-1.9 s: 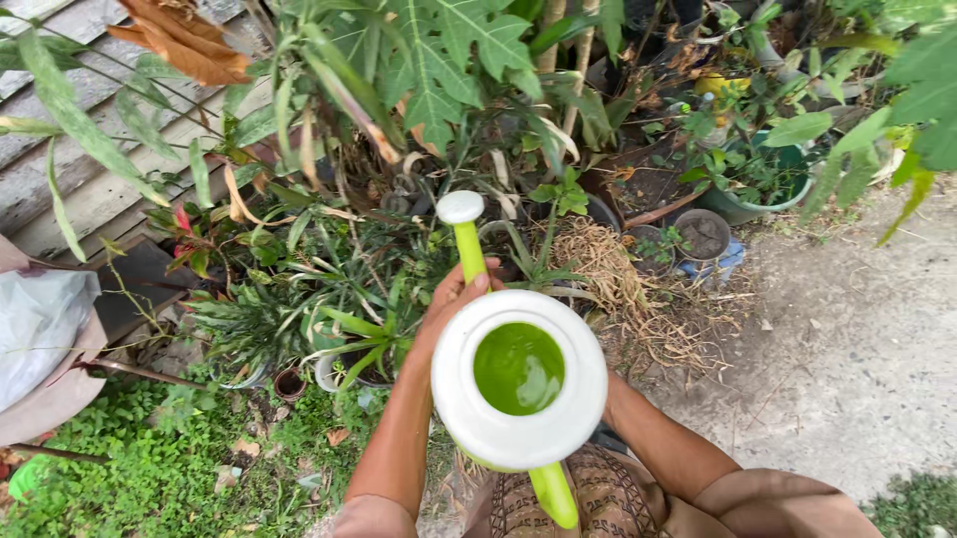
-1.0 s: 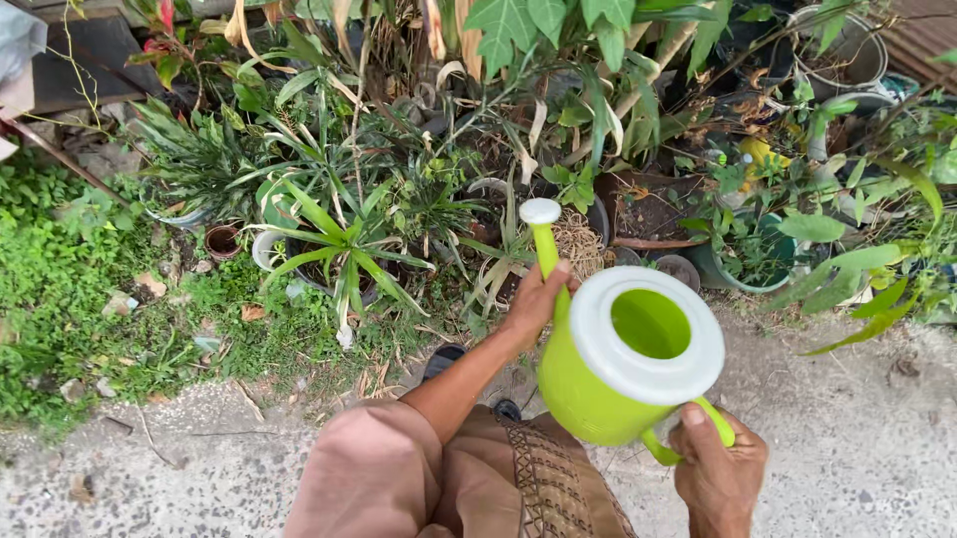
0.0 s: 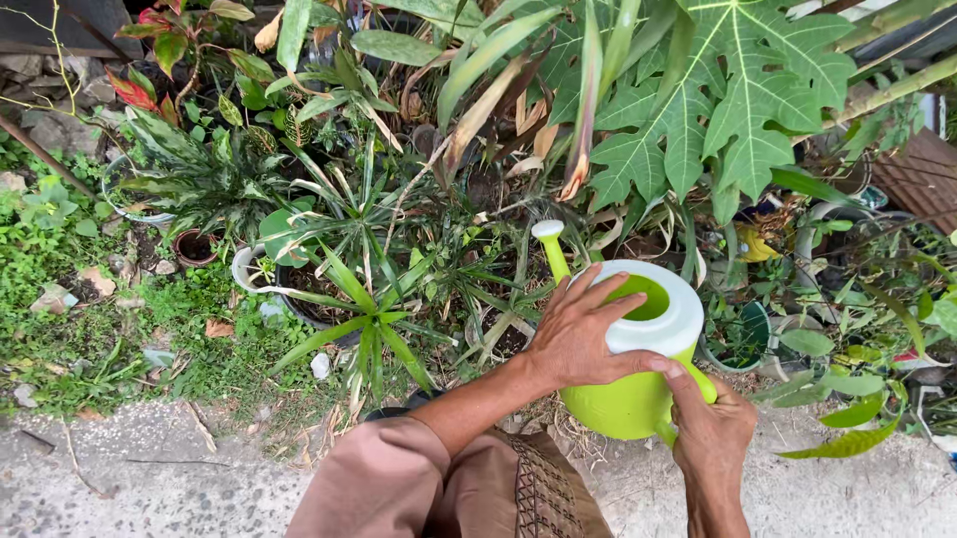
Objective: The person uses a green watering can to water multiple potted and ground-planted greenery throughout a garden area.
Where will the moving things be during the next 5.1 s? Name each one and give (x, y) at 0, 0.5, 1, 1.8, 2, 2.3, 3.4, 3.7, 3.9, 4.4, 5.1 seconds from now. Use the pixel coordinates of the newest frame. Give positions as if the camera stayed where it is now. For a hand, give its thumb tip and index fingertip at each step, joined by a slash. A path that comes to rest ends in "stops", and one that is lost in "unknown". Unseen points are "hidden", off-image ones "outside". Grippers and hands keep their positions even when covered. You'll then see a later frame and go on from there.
green watering can with white top: (628, 353) (649, 404) (671, 454) (661, 388) (659, 390) (663, 423) (689, 487) (676, 430) (671, 391) (680, 411) (728, 536)
left hand: (660, 377)/(639, 300) (687, 472)/(660, 387) (625, 379)/(622, 349) (594, 303)/(590, 289) (592, 301)/(585, 284) (601, 324)/(594, 308) (618, 375)/(608, 357) (600, 329)/(588, 312) (592, 299)/(583, 284) (606, 315)/(595, 290) (657, 412)/(647, 380)
right hand: (675, 371)/(672, 382) (701, 450)/(690, 470) (731, 513)/(725, 536) (722, 414)/(713, 419) (722, 419)/(716, 430) (731, 473)/(728, 493) outside (736, 471)/(728, 485) (733, 421)/(723, 428) (748, 459)/(742, 468) outside

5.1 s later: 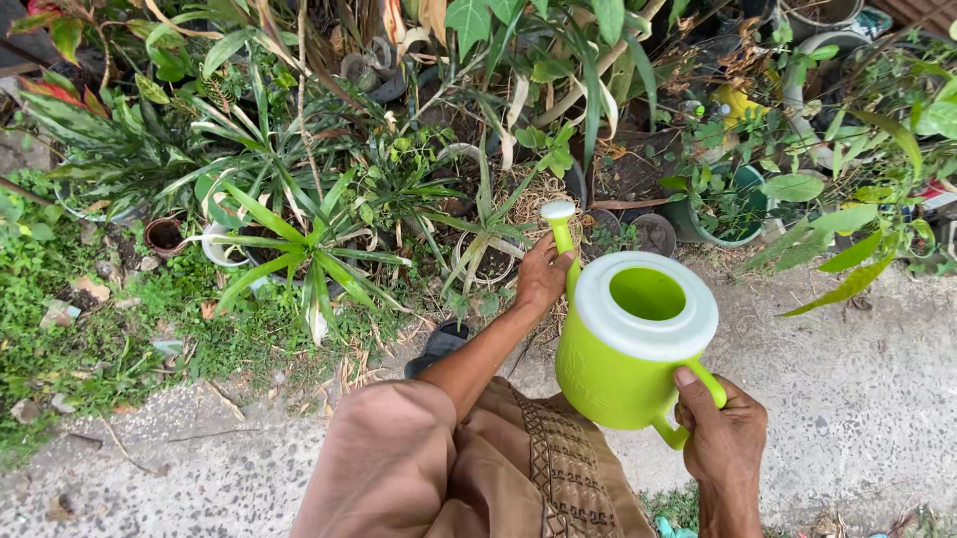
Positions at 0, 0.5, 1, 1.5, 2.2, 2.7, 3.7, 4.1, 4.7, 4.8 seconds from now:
green watering can with white top: (634, 341) (609, 313) (598, 271) (612, 287) (616, 306) (613, 275) (652, 333) (657, 343) (629, 278) (631, 273)
left hand: (572, 255)/(562, 230) (549, 234)/(540, 215) (546, 205)/(532, 183) (560, 212)/(547, 183) (562, 226)/(550, 204) (561, 208)/(548, 185) (600, 248)/(585, 220) (603, 255)/(588, 228) (577, 208)/(562, 185) (578, 205)/(563, 182)
right hand: (684, 374)/(680, 389) (654, 331)/(647, 349) (641, 275)/(632, 291) (658, 311)/(652, 325) (663, 329)/(658, 346) (655, 276)/(650, 298) (701, 370)/(698, 390) (708, 374)/(704, 394) (675, 281)/(667, 298) (675, 274)/(669, 295)

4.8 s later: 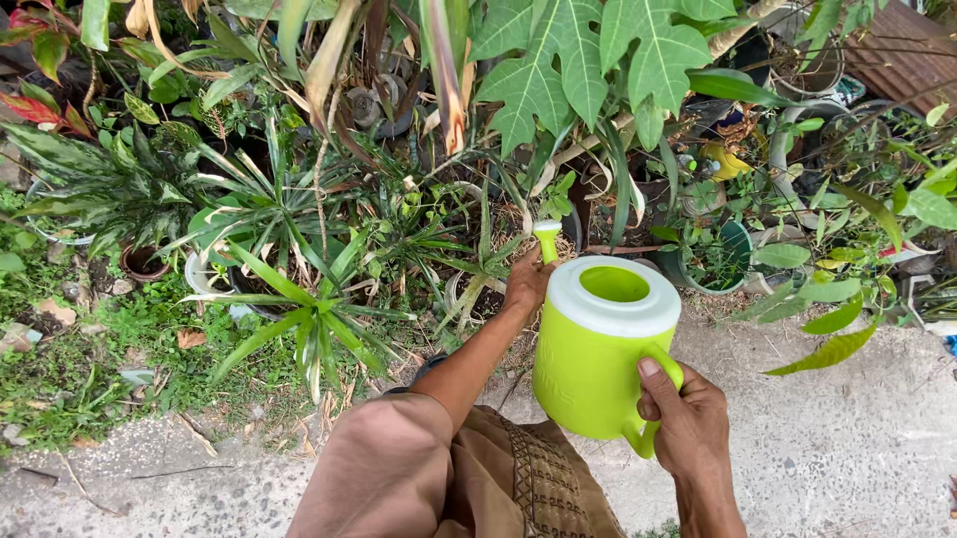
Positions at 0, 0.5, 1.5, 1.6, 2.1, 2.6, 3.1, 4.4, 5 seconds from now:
green watering can with white top: (606, 347) (613, 352) (591, 376) (582, 361) (550, 307) (576, 327) (604, 380) (584, 324) (620, 391)
left hand: (556, 267)/(543, 241) (562, 270)/(550, 244) (518, 273)/(509, 256) (506, 264)/(497, 248) (475, 226)/(463, 213) (502, 237)/(485, 218) (537, 272)/(524, 256) (507, 222)/(499, 219) (554, 274)/(546, 264)
right hand: (648, 363)/(641, 382) (660, 382)/(655, 393) (641, 420)/(637, 432) (629, 399)/(626, 412) (590, 322)/(585, 330) (626, 363)/(625, 376) (657, 425)/(655, 442) (638, 356)/(636, 373) (670, 437)/(665, 447)

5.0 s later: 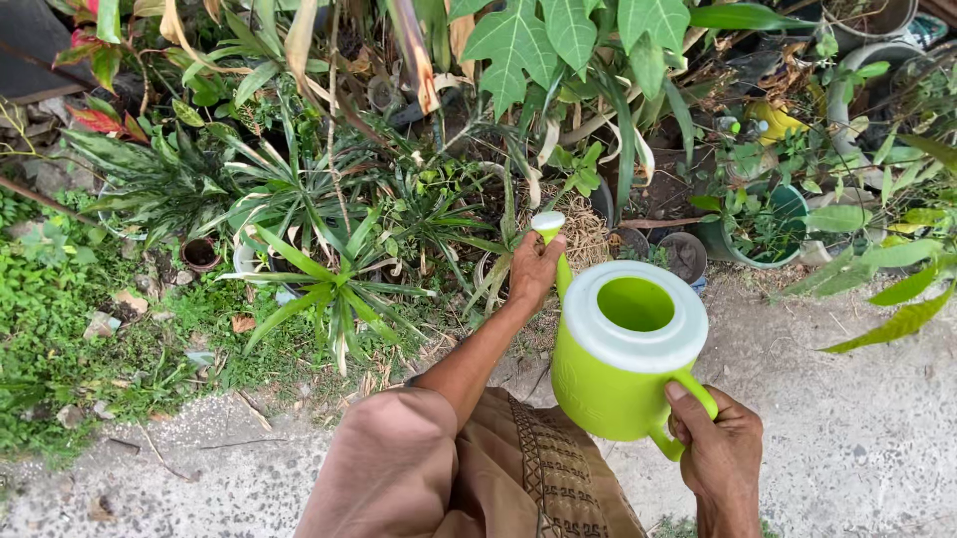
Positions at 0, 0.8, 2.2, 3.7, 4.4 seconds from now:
green watering can with white top: (628, 350) (645, 334) (572, 283) (623, 344) (595, 282)
left hand: (563, 238)/(556, 231) (585, 236)/(574, 226) (491, 191)/(489, 187) (548, 236)/(539, 226) (511, 192)/(509, 188)
right hand: (676, 390)/(671, 401) (689, 359)/(682, 372) (611, 298)/(610, 312) (676, 377)/(674, 391) (637, 293)/(634, 309)

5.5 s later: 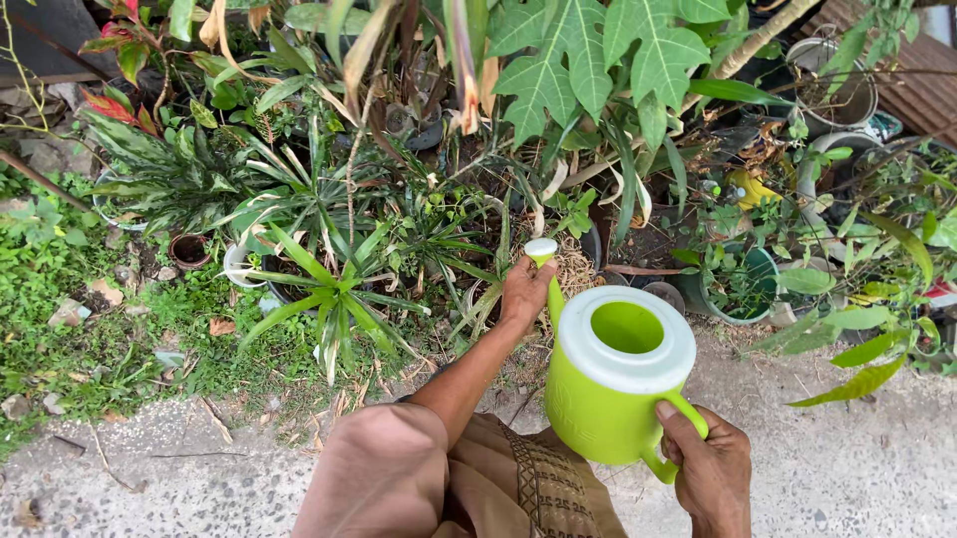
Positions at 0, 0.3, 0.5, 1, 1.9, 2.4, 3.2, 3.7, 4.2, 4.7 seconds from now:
green watering can with white top: (618, 374) (602, 332) (586, 304) (594, 306) (641, 380) (642, 376) (702, 434) outside (796, 489) (816, 423)
left hand: (553, 264)/(547, 255) (527, 232)/(522, 225) (512, 210)/(506, 206) (520, 214)/(515, 208) (584, 282)/(577, 273) (595, 273)/(593, 266) (657, 317)/(650, 305) (777, 403)/(766, 401) (725, 370)/(717, 371) (738, 322)/(729, 318)
right hand: (667, 410)/(664, 426) (647, 353)/(644, 370) (627, 312)/(623, 324) (638, 328)/(634, 344) (688, 407)/(682, 423) (690, 408)/(680, 417) (747, 487)/(744, 510) outside (867, 536)/outside (874, 470)/(869, 480)

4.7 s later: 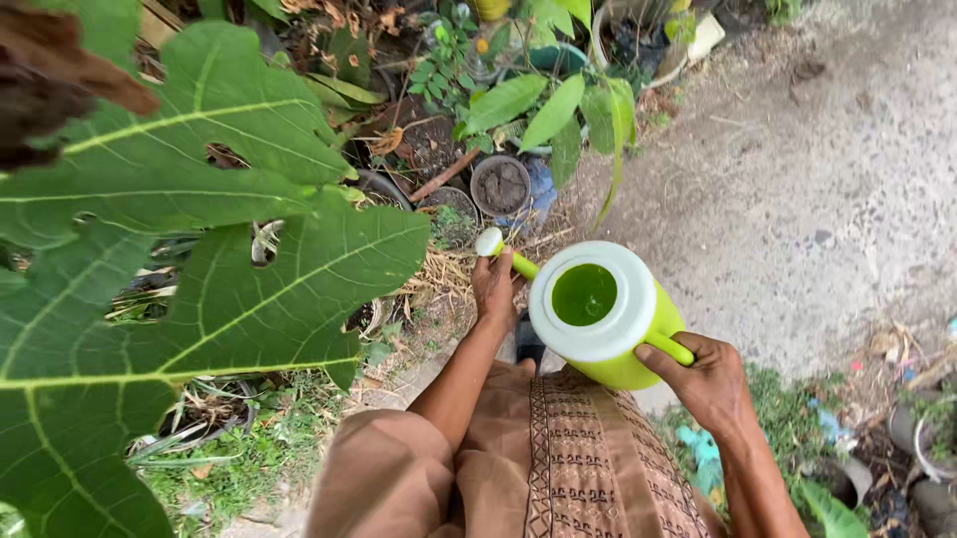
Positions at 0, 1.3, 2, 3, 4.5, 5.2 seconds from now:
green watering can with white top: (603, 315) (601, 200) (504, 220) (484, 156) (467, 140) (475, 154)
left hand: (507, 249)/(506, 245) (475, 193)/(468, 186) (398, 224)/(394, 218) (389, 161)/(385, 161) (359, 142)/(352, 141) (370, 159)/(366, 157)
right hand: (642, 351)/(651, 357) (672, 210)/(672, 212) (567, 225)/(578, 228) (516, 153)/(526, 154) (509, 132)/(517, 133) (518, 150)/(526, 146)

